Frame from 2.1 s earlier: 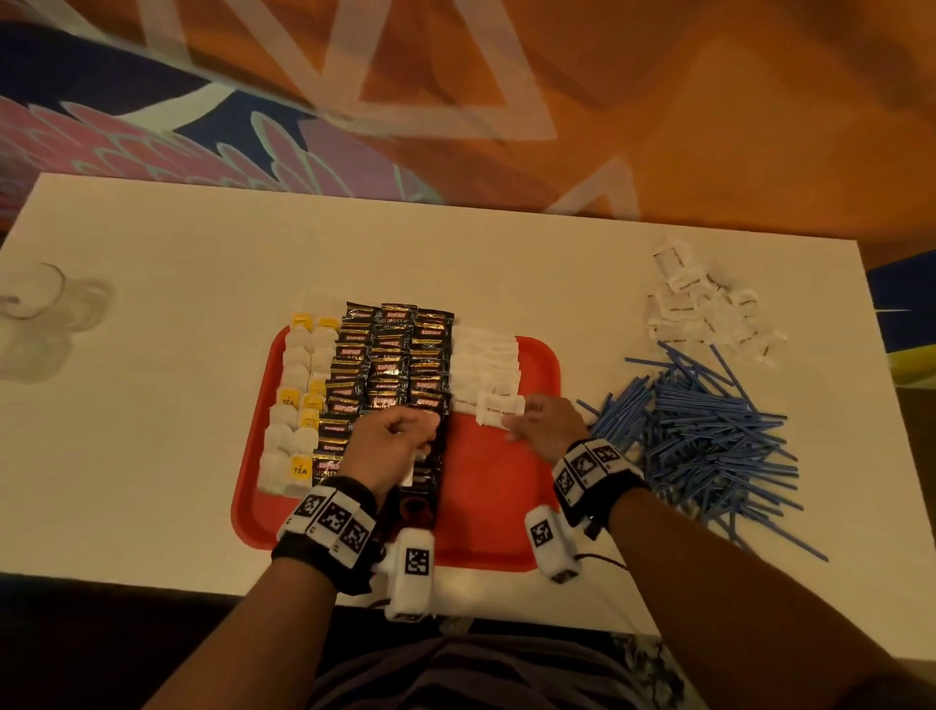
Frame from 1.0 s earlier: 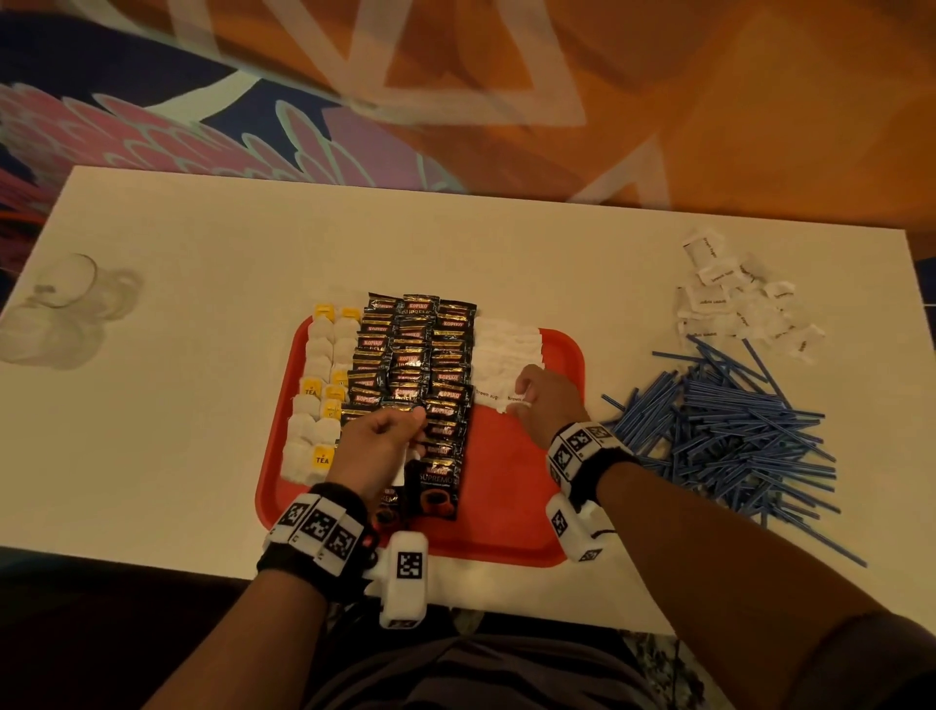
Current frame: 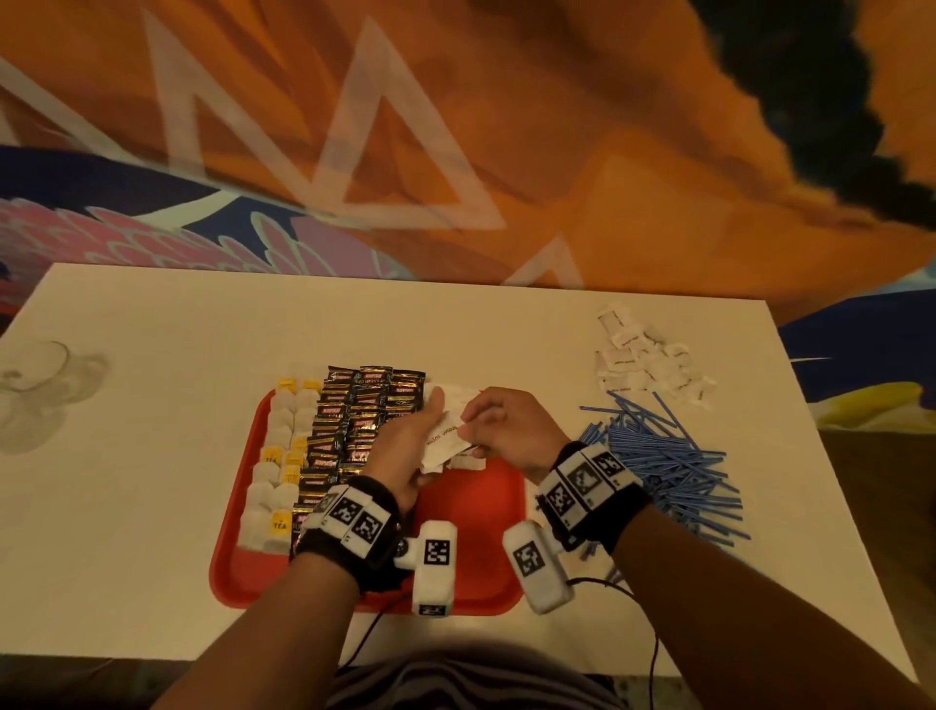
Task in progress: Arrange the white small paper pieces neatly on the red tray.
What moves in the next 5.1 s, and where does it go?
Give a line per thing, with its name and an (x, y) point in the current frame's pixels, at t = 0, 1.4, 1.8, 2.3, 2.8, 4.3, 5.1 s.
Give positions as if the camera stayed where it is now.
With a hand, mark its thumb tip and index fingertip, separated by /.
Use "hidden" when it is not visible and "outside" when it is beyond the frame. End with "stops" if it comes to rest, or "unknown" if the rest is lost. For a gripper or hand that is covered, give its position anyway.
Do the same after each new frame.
white paper packet: (446, 436) (453, 428) (448, 452) (447, 461) (436, 461) hidden hidden
white paper packet: hidden hidden hidden hidden hidden (467, 448) (449, 438)
bunch of white paper packets: (431, 460) (425, 469) (403, 483) (345, 516) (331, 520) (443, 465) (431, 466)
left hand: (444, 392)/(457, 425) (439, 418)/(441, 436) (409, 433)/(415, 434) (351, 466)/(358, 468) (336, 471)/(345, 471) (459, 454)/(455, 455) (445, 442)/(447, 429)
right hand: (457, 434)/(463, 425) (464, 413)/(471, 411) (461, 453)/(470, 445) (455, 465)/(462, 461) (448, 458)/(466, 462) (476, 431)/(474, 429) (457, 436)/(459, 431)

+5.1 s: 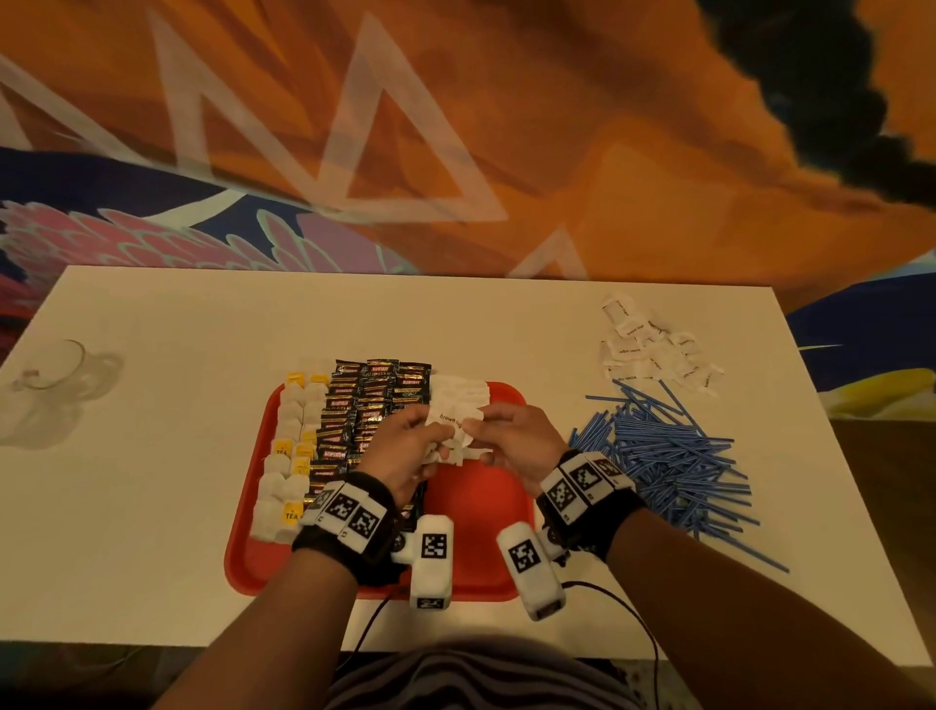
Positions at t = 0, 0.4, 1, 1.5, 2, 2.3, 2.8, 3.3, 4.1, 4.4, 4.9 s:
white paper packet: (455, 426) (456, 423) (455, 433) (472, 465) (470, 452) (466, 452) (459, 451) (462, 453) (470, 455) (470, 455) hidden
bunch of white paper packets: (437, 454) (435, 461) hidden hidden hidden hidden (380, 483) (424, 450) hidden hidden hidden
left hand: (451, 430)/(453, 417) (451, 432)/(451, 426) (435, 416)/(440, 424) (425, 464)/(428, 469) (394, 476)/(396, 482) (386, 475)/(389, 482) (356, 433)/(398, 459) (406, 385)/(443, 419) (449, 415)/(440, 409) (430, 401)/(430, 406) (432, 431)/(434, 429)
right hand: (463, 423)/(464, 418) (455, 435)/(467, 438) (462, 416)/(467, 421) (479, 469)/(490, 459) (478, 450)/(491, 455) (476, 453)/(480, 445) (456, 450)/(454, 442) (445, 421)/(448, 423) (467, 390)/(465, 405) (457, 426)/(469, 414) (454, 437)/(459, 433)

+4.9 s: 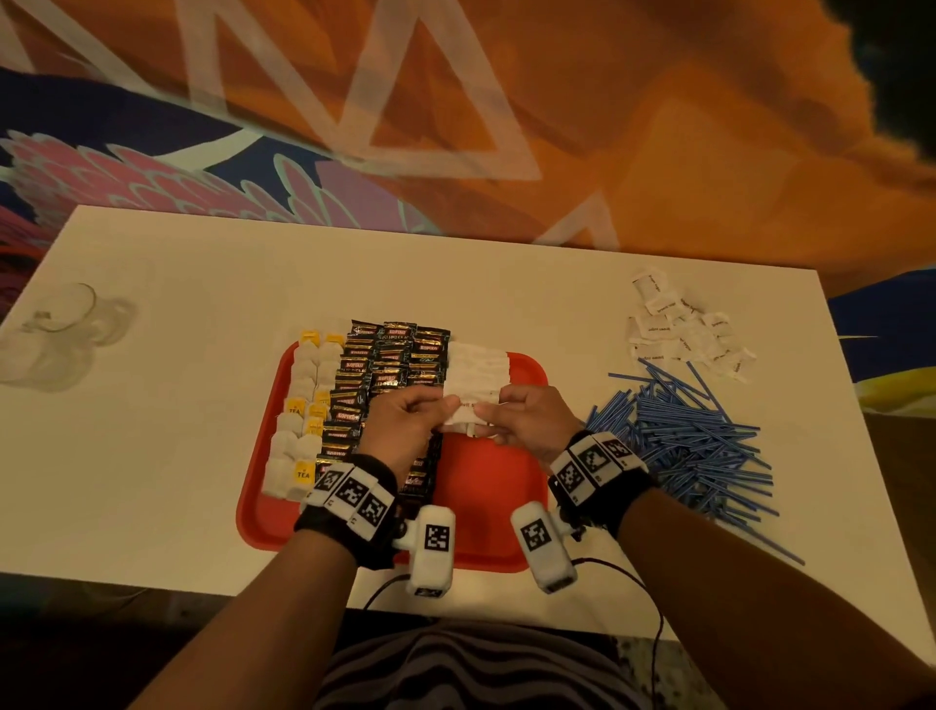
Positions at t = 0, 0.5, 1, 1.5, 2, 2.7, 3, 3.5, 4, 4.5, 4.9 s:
white paper packet: (468, 413) (477, 434) (459, 429) (459, 431) (458, 430) hidden hidden hidden (460, 435) stops
white paper packet: hidden hidden hidden hidden hidden (462, 419) (484, 417) (483, 416) (462, 407) (472, 414) (470, 445)
left hand: (452, 400)/(454, 398) (386, 416)/(392, 417) (357, 432)/(361, 432) (366, 433)/(370, 433) (372, 431)/(377, 433) (424, 347)/(474, 370) (483, 391)/(488, 399) (470, 391)/(463, 386) (449, 405)/(449, 395) (459, 423)/(461, 405) (456, 415)/(461, 424)
right hand: (474, 408)/(479, 404) (483, 437)/(497, 425) (463, 429)/(476, 428) (466, 428)/(481, 432) (478, 443)/(462, 430) (453, 411)/(462, 420) (492, 404)/(493, 390) (487, 398)/(493, 397) (459, 416)/(467, 403) (477, 399)/(479, 411) (474, 442)/(489, 450)

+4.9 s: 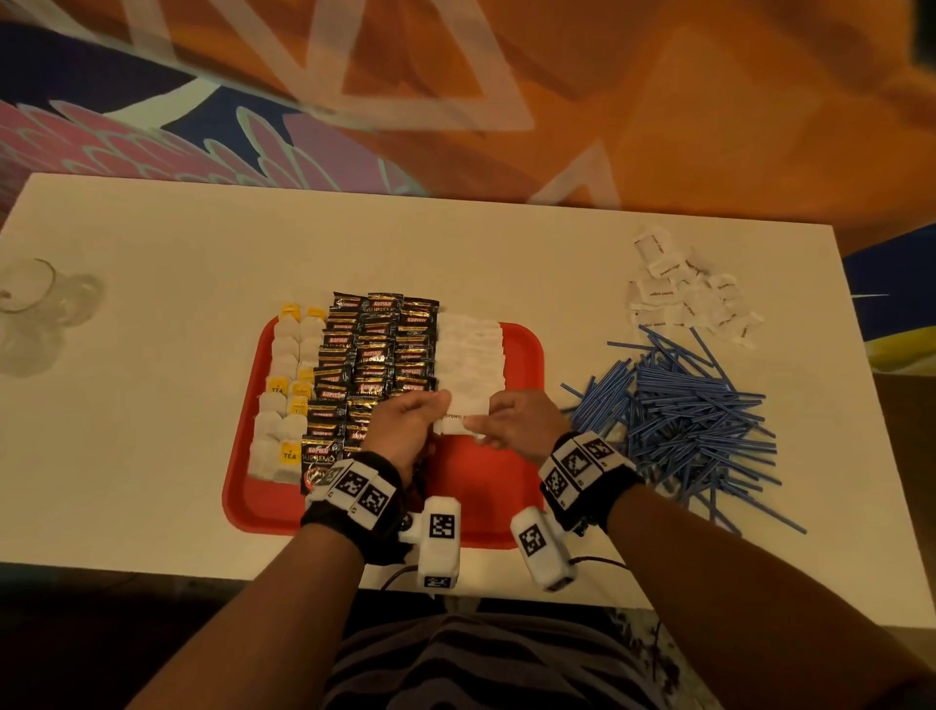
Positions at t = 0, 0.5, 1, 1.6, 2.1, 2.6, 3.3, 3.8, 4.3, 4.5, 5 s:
white paper packet: (459, 425) (481, 412) (470, 411) (484, 412) stops
white paper packet: hidden hidden hidden hidden hidden hidden hidden (518, 349) (502, 346) (492, 344) (482, 352)
bunch of white paper packets: (655, 303) (655, 303) (655, 303) (655, 303) (654, 304) (642, 299) (598, 336) (493, 384) (459, 390) (454, 388) (440, 397)
left hand: (445, 392)/(450, 401) (406, 415)/(416, 415) (381, 415)/(388, 416) (484, 376)/(491, 384) (651, 319)/(663, 286) (651, 310)/(646, 292) (629, 331)/(623, 331) (519, 315)/(537, 345) (494, 351)/(494, 351) (488, 352)/(485, 352) (465, 337)/(466, 350)
right hand: (465, 420)/(481, 427) (482, 408)/(498, 416) (469, 412)/(467, 402) (549, 415)/(550, 395) (675, 421)/(676, 412) (686, 413)/(686, 407) (634, 327)/(645, 330) (507, 356)/(519, 347) (494, 361)/(504, 345) (499, 348)/(511, 331) (477, 364)/(481, 354)

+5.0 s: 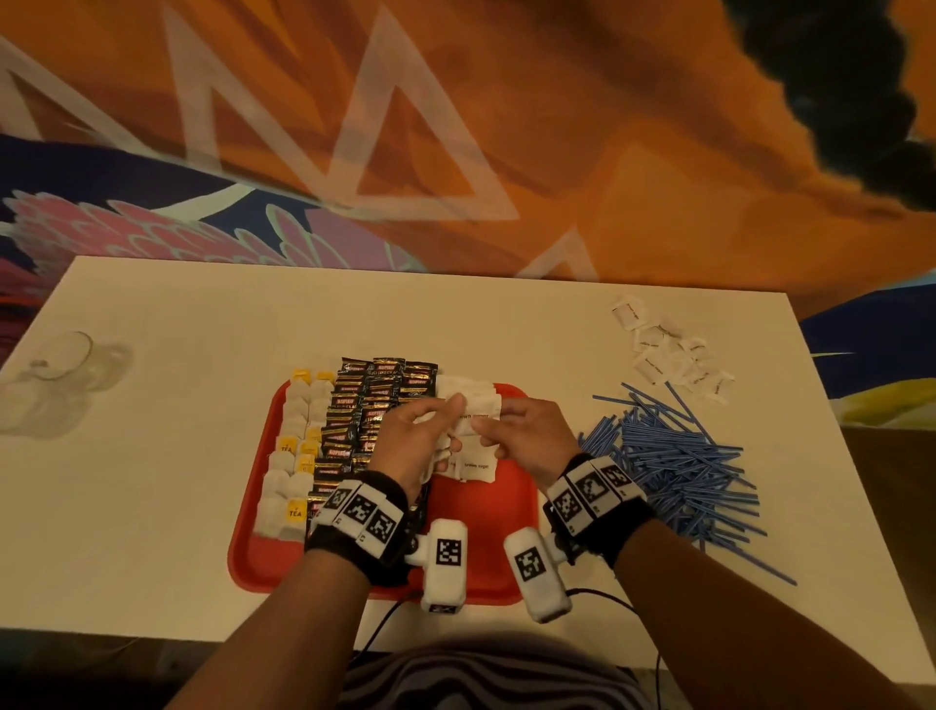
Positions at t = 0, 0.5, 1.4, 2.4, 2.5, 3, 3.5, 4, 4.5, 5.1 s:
white paper packet: (477, 410) (471, 475) (447, 473) hidden hidden (450, 475) stops
white paper packet: hidden hidden hidden (428, 443) (445, 439) (482, 406) (492, 404) (483, 416) (483, 461) (478, 476)
bunch of white paper packets: (439, 452) (372, 492) (323, 517) (417, 468) (433, 463) (448, 446) (455, 453) (448, 447) (421, 462) (368, 488)
left hand: (461, 397)/(463, 409) (387, 435)/(394, 450) (337, 465)/(346, 481) (402, 392)/(442, 434) (418, 384)/(457, 432) (470, 404)/(470, 400) (485, 406)/(483, 408) (472, 412)/(466, 405) (433, 424)/(437, 432) (387, 455)/(389, 461)
right hand: (472, 421)/(475, 412) (476, 471)/(490, 468) (451, 471)/(470, 473) (432, 447)/(435, 439) (436, 446)/(444, 442) (479, 425)/(483, 405) (495, 402)/(509, 398) (500, 409)/(507, 392) (491, 464)/(499, 459) (483, 474)/(500, 469)

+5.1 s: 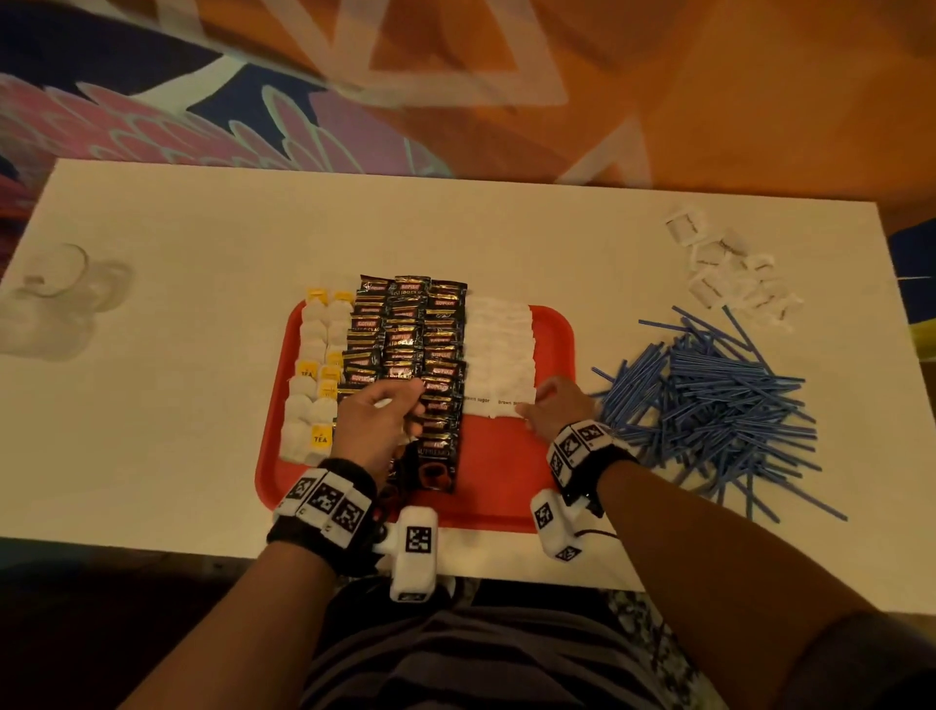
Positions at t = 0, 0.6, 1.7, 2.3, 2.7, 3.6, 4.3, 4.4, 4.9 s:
white paper packet: hidden hidden (500, 379) (510, 360) (509, 342) (496, 413) (478, 412) stops
bunch of white paper packets: (398, 416) (392, 421) (485, 397) (476, 389) (471, 385) (394, 428) (375, 440) stops
left hand: (417, 380)/(420, 387) (407, 381)/(411, 391) (481, 310)/(511, 341) (497, 352)/(502, 361) (493, 337)/(495, 341) (399, 372)/(409, 390) (379, 386)/(388, 406) (379, 386)/(389, 404) (370, 375)/(389, 397)
right hand: (518, 402)/(535, 397) (507, 405)/(501, 387) (495, 371)/(500, 377) (524, 340)/(529, 339) (504, 350)/(516, 341) (503, 411)/(518, 406) (487, 409)/(504, 411) (488, 409)/(510, 412) (479, 410)/(481, 400)

